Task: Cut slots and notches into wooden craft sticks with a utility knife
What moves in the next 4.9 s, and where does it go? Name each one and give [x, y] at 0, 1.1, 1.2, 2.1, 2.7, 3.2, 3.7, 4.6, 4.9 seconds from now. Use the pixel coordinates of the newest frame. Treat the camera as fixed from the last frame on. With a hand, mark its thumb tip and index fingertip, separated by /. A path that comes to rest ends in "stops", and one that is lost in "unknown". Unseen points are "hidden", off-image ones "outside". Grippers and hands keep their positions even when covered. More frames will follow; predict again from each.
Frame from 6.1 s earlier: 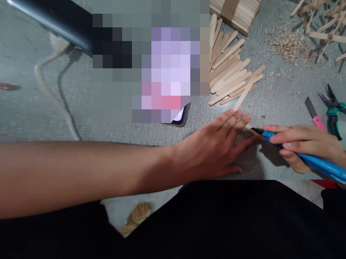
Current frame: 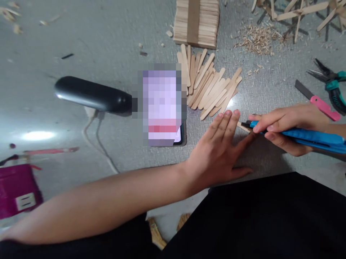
blue utility knife: [296, 135] [296, 118] [295, 117] [293, 122] [293, 126] [293, 136] [295, 135] [292, 140] [293, 139]
left hand: [250, 169]/[258, 126] [248, 171]/[258, 126] [248, 172]/[259, 127] [248, 170]/[259, 128] [250, 171]/[260, 126] [249, 170]/[256, 129] [250, 172]/[250, 134] [254, 170]/[248, 137] [255, 169]/[248, 136]
right hand: [265, 135]/[270, 140] [265, 135]/[266, 119] [262, 132]/[270, 117] unknown

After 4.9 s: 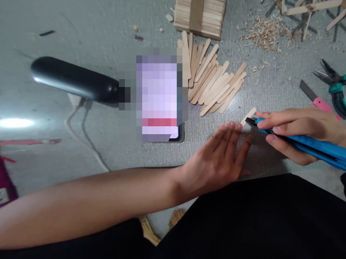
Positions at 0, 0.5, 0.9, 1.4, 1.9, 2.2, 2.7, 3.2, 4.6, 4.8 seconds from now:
blue utility knife: [297, 141] [299, 132] [304, 118] [305, 123] [304, 128] [302, 131] [304, 140] [305, 139] [301, 116] [301, 116]
left hand: [254, 169]/[249, 135] [247, 169]/[249, 135] [248, 168]/[249, 134] [246, 167]/[249, 133] [246, 168]/[249, 134] [246, 168]/[249, 134] [245, 170]/[256, 129] [243, 169]/[259, 134] stops
right hand: [268, 138]/[273, 144] [268, 135]/[275, 138] [269, 124]/[278, 115] [267, 127]/[277, 120] [268, 131]/[274, 127] [269, 132]/[271, 127] [272, 140]/[275, 139] [271, 140]/[274, 140] [269, 124]/[276, 118] [267, 126]/[273, 118]

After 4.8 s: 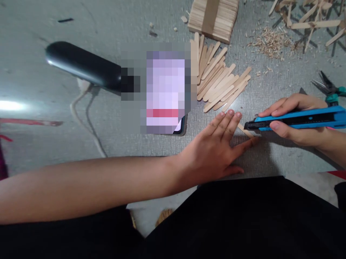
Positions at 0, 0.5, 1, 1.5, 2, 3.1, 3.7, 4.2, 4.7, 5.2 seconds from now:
blue utility knife: [297, 120] [296, 121] [296, 119] [297, 130] [296, 148] hidden [295, 145] [296, 145] [294, 141] [295, 140]
wooden craft stick: [241, 127] [241, 127] [241, 127] [241, 127] [238, 127] [241, 139] [241, 133] stops
left hand: [240, 169]/[257, 135] [239, 169]/[258, 135] [240, 168]/[257, 136] [239, 168]/[256, 134] [242, 169]/[247, 131] [247, 151]/[252, 126] [242, 144]/[251, 118] [240, 143]/[251, 118] stops
right hand: [265, 128]/[271, 120] [268, 129]/[274, 122] [265, 129]/[272, 120] [267, 137]/[271, 125] [264, 146]/[268, 142] unknown

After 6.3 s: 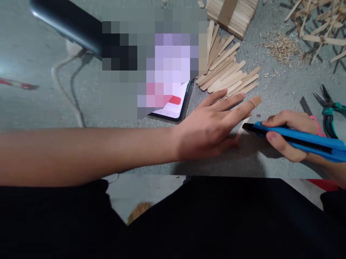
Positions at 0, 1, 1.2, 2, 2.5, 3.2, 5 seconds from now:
blue utility knife: [296, 140] [296, 139] [295, 141] [295, 144] [298, 144] [296, 141] [298, 147]
left hand: [238, 137]/[260, 104] [237, 137]/[260, 102] [237, 136]/[260, 102] [237, 136]/[258, 105] [236, 135]/[258, 107] [238, 136]/[258, 107] [244, 143]/[256, 110]
right hand: [265, 138]/[262, 136] [267, 137]/[264, 130] [268, 140]/[263, 133] [268, 142]/[263, 137] [264, 140]/[261, 136] [265, 137]/[263, 131] [268, 137]/[271, 134]

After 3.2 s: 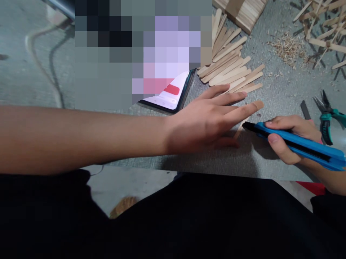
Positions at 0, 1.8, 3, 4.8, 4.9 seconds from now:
blue utility knife: [295, 144] [297, 149] hidden [299, 151] [299, 149]
left hand: [236, 134]/[259, 107] [241, 142]/[257, 109] [240, 141]/[258, 111] stops
right hand: [264, 138]/[263, 132] [267, 137]/[270, 135] unknown

